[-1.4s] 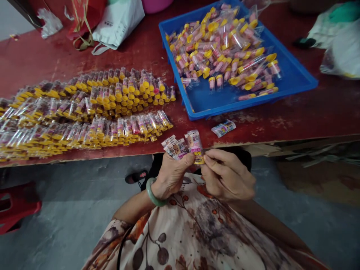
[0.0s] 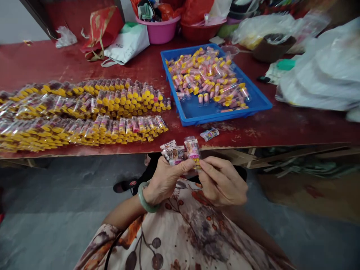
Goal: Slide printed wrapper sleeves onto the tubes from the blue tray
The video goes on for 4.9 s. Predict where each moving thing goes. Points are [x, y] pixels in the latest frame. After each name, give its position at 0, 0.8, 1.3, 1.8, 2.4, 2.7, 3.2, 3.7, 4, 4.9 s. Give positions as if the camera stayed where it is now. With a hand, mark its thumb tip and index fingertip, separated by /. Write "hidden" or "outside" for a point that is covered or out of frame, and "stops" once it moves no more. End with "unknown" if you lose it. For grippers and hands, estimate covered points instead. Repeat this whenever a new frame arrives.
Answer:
bunch of printed wrapper sleeves: [173, 153] [179, 158] [136, 150] [143, 144] [147, 139] [147, 134] [155, 143] [153, 141] [157, 140] [153, 141]
pink tube with yellow cap: [193, 153] [197, 160] [154, 97] [136, 91] hidden hidden hidden hidden hidden hidden
pink tube with yellow cap: hidden hidden hidden hidden [185, 89] [195, 88] [175, 137] [189, 140] [194, 144] [173, 148]
left hand: [197, 160]/[192, 154] [204, 166]/[199, 160] [149, 144]/[152, 147] [149, 142]/[157, 146] [161, 135]/[160, 138] [163, 131]/[159, 133] [171, 140]/[169, 138] [166, 137]/[165, 137] [168, 135]/[166, 135] [167, 139]/[167, 139]
right hand: [201, 167]/[199, 161] [204, 160]/[204, 149] [149, 89]/[151, 88] [140, 82]/[146, 83] [184, 84]/[185, 80] [190, 86]/[188, 88] [169, 138]/[168, 132] [189, 135]/[186, 130] [193, 145]/[200, 138] [184, 158]/[179, 145]

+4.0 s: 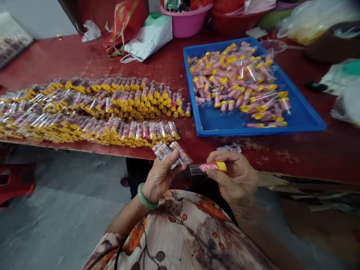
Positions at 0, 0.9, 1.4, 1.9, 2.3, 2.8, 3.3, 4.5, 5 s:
bunch of printed wrapper sleeves: [166, 153] [161, 154] [170, 158] [171, 159] [170, 157] [165, 156] [160, 156] [121, 162] [142, 156]
pink tube with yellow cap: [209, 168] [183, 167] [188, 161] [189, 159] [187, 157] [180, 157] [175, 155] hidden hidden
left hand: [179, 150]/[177, 148] [178, 156]/[177, 153] [188, 164]/[187, 160] [190, 164]/[188, 160] [188, 160]/[187, 157] [182, 160]/[183, 157] [176, 160]/[176, 157] [126, 158]/[133, 161] [150, 156]/[153, 157]
right hand: [207, 169]/[217, 162] [194, 179]/[190, 166] [198, 172]/[194, 166] [197, 171]/[192, 168] [195, 169]/[191, 165] [189, 168]/[184, 163] [183, 168]/[177, 164] unknown

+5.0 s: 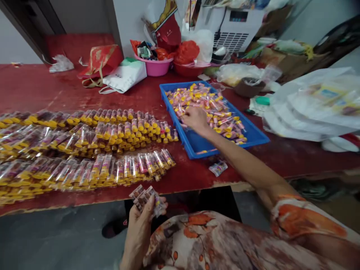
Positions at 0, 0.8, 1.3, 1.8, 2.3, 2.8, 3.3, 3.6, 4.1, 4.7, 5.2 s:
bunch of printed wrapper sleeves: [146, 199] [180, 177] [184, 175] [187, 178] [184, 182] [186, 182] [192, 185] [194, 185] [201, 189] [199, 189] [203, 190]
pink tube with yellow cap: hidden [228, 194] [228, 189] [233, 195] [234, 199] [234, 201] [221, 196] [219, 194] [221, 191] [217, 189] [219, 192]
left hand: [157, 197]/[158, 196] [197, 176]/[188, 169] [200, 175]/[193, 174] [201, 178]/[195, 176] [198, 179]/[191, 174] [200, 180]/[199, 178] [214, 186]/[204, 182] [215, 190]/[207, 184] [227, 197]/[216, 188] [221, 196]/[215, 190] [225, 199]/[223, 194]
right hand: [183, 115]/[183, 118] [214, 181]/[211, 179] [223, 177]/[218, 176] [238, 199]/[237, 192] [239, 201]/[240, 195] [230, 208]/[241, 206] [217, 208]/[228, 205] [231, 206]/[231, 195] [231, 204]/[235, 204] [229, 202]/[230, 203] [227, 205]/[232, 184]

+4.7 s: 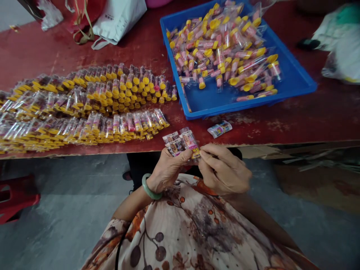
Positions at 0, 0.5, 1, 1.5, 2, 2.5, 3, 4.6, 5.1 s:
bunch of printed wrapper sleeves: [174, 143] [175, 144] [177, 149] [173, 146] [148, 157] [118, 158] [128, 158] [177, 135] [177, 135]
pink tube with yellow cap: [191, 144] [192, 147] [194, 153] [189, 151] [163, 155] [75, 98] hidden hidden hidden
pink tube with yellow cap: hidden hidden hidden hidden hidden hidden hidden [212, 163] [213, 155]
left hand: [193, 149]/[192, 146] [194, 152]/[197, 149] [194, 157]/[198, 156] [191, 155]/[193, 153] [160, 162]/[170, 162] [118, 156]/[130, 156] [134, 157]/[140, 153] [202, 140]/[193, 141] [194, 135]/[191, 133]
right hand: [202, 156]/[198, 156] [199, 159]/[202, 136] [197, 163]/[192, 139] [193, 163]/[187, 138] [164, 152]/[162, 140] [67, 92]/[70, 93] [89, 76]/[100, 80] [200, 148]/[200, 150] [200, 141]/[201, 146]

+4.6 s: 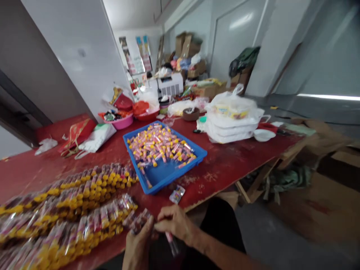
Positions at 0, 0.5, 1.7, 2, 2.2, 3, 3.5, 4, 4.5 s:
bunch of printed wrapper sleeves: [137, 221] [139, 219] [132, 220] [130, 221] [134, 220] [134, 224] [129, 226] [124, 233] [124, 232]
pink tube with yellow cap: [171, 241] [170, 230] [157, 221] [151, 225] [149, 217] [147, 218] [143, 218] [137, 225] [138, 223]
left hand: [155, 217]/[153, 220] [151, 214]/[151, 213] [143, 211]/[144, 212] [143, 215]/[143, 213] [148, 218]/[149, 215] [148, 226]/[151, 218] [144, 226]/[147, 218] [140, 235]/[143, 224] [142, 235]/[143, 224]
right hand: [156, 226]/[159, 228] [157, 219]/[161, 224] [161, 233]/[157, 219] [159, 239]/[151, 223] [158, 228]/[155, 214] [157, 224]/[149, 225] [156, 227]/[149, 213] [148, 233]/[135, 231] [149, 233]/[138, 232]

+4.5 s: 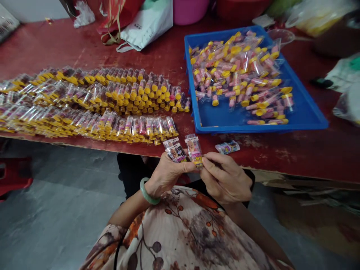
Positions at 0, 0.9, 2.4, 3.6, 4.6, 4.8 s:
bunch of printed wrapper sleeves: [175, 150] [138, 149] [179, 148] [167, 144] [161, 148] [160, 147]
pink tube with yellow cap: [195, 151] [157, 115] hidden hidden hidden hidden
pink tube with yellow cap: hidden hidden [231, 100] [208, 165] [192, 164] [183, 160]
left hand: [201, 166]/[197, 154] [145, 144]/[158, 150] [187, 149]/[187, 146] [181, 145]/[176, 139] [181, 150]/[176, 148] [177, 149]/[175, 146]
right hand: [202, 165]/[198, 161] [151, 106]/[153, 100] [230, 105]/[236, 99] [211, 167]/[211, 160] [189, 169]/[197, 165] [191, 175]/[188, 164]

